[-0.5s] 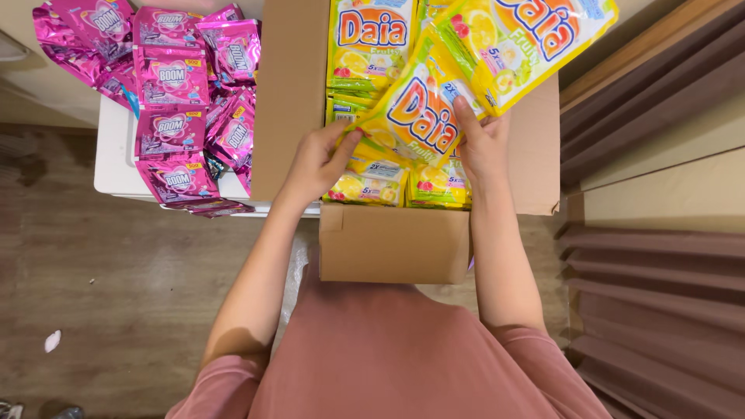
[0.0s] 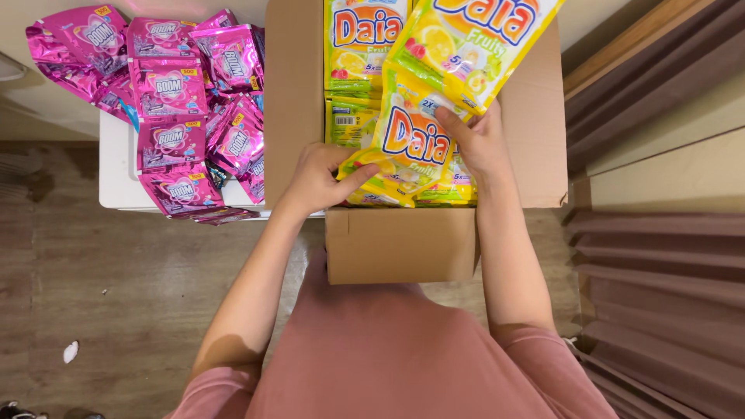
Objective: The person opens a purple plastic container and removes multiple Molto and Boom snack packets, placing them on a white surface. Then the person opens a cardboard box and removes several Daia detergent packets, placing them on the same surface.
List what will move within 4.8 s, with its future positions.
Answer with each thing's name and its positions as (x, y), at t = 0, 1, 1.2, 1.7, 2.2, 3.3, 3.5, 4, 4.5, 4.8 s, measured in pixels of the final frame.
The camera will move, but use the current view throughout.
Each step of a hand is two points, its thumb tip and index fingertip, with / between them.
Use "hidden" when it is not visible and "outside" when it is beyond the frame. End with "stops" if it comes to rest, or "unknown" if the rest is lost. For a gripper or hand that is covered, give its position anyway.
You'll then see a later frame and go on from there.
strip of yellow Daia detergent packets: (442, 93) (423, 93) (412, 82) (362, 77) (347, 83) (328, 91) (329, 89) (358, 100) (384, 115) (386, 115)
left hand: (372, 170)/(364, 167) (367, 181)/(347, 176) (357, 145)/(362, 146) outside outside (272, 84)/(248, 41) (268, 79)/(245, 38) (316, 96)/(305, 61) (349, 113)/(343, 84) (351, 114)/(346, 86)
right hand: (438, 112)/(451, 75) (416, 131)/(422, 93) (448, 98)/(428, 79) (391, 180)/(383, 143) (431, 111)/(428, 96) (439, 124)/(434, 110) (449, 125)/(447, 111) (449, 142)/(430, 112) (481, 141)/(459, 123) (479, 141)/(461, 127)

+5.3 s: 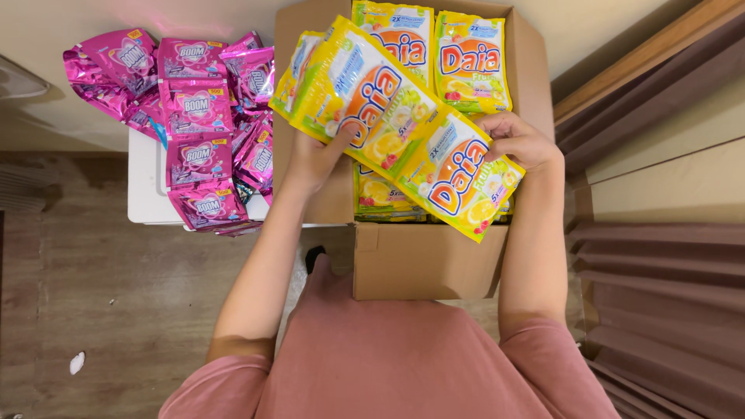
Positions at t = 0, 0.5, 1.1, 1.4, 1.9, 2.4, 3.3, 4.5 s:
strip of yellow Daia detergent packets: (402, 134) (341, 117) (336, 105) (327, 98) (337, 97) (328, 98) (332, 110) (272, 103)
left hand: (355, 127)/(345, 97) (278, 104)/(248, 67) (248, 119)/(293, 93) (354, 166)/(362, 146) (313, 104)/(320, 84) (279, 85)/(271, 50) (338, 146)/(312, 82) (215, 118)/(164, 76)
right hand: (488, 159)/(467, 142) (451, 167)/(429, 130) (380, 92)/(369, 40) (364, 76)/(358, 26) (428, 87)/(403, 95) (414, 117)/(408, 124) (406, 91)/(385, 76) (418, 137)/(411, 132)

